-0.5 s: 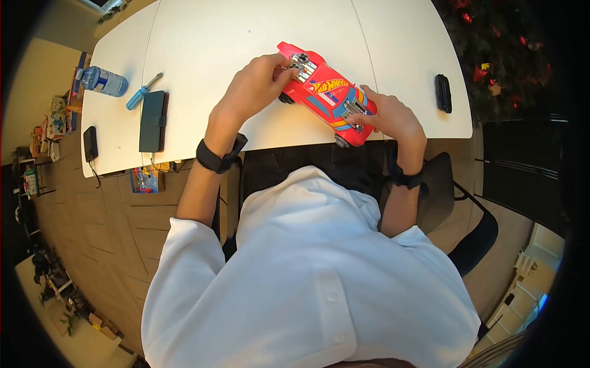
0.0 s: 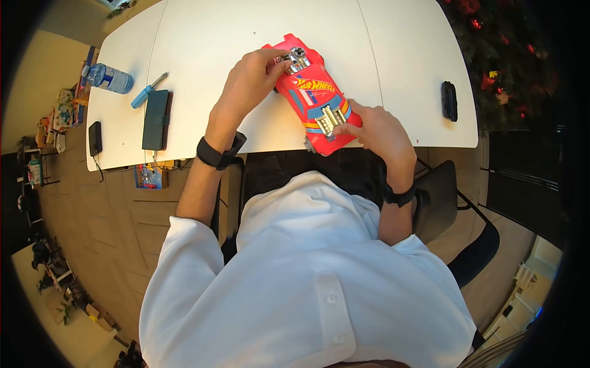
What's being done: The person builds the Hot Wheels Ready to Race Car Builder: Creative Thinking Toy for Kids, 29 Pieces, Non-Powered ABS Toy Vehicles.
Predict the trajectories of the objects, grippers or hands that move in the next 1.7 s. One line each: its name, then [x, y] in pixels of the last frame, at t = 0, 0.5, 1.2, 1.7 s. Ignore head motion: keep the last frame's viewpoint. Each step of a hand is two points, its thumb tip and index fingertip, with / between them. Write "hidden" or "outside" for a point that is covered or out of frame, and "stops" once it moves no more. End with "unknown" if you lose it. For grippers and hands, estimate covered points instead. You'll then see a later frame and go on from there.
red Hot Wheels toy car: [313, 93] [300, 88] [300, 85] [304, 82]
left hand: [285, 63]/[281, 57] [263, 67]/[264, 58] [303, 102]/[315, 61] [312, 92]/[300, 53]
right hand: [331, 128]/[352, 107] [336, 100]/[336, 83] [328, 113]/[326, 78] [518, 191]/[538, 125]

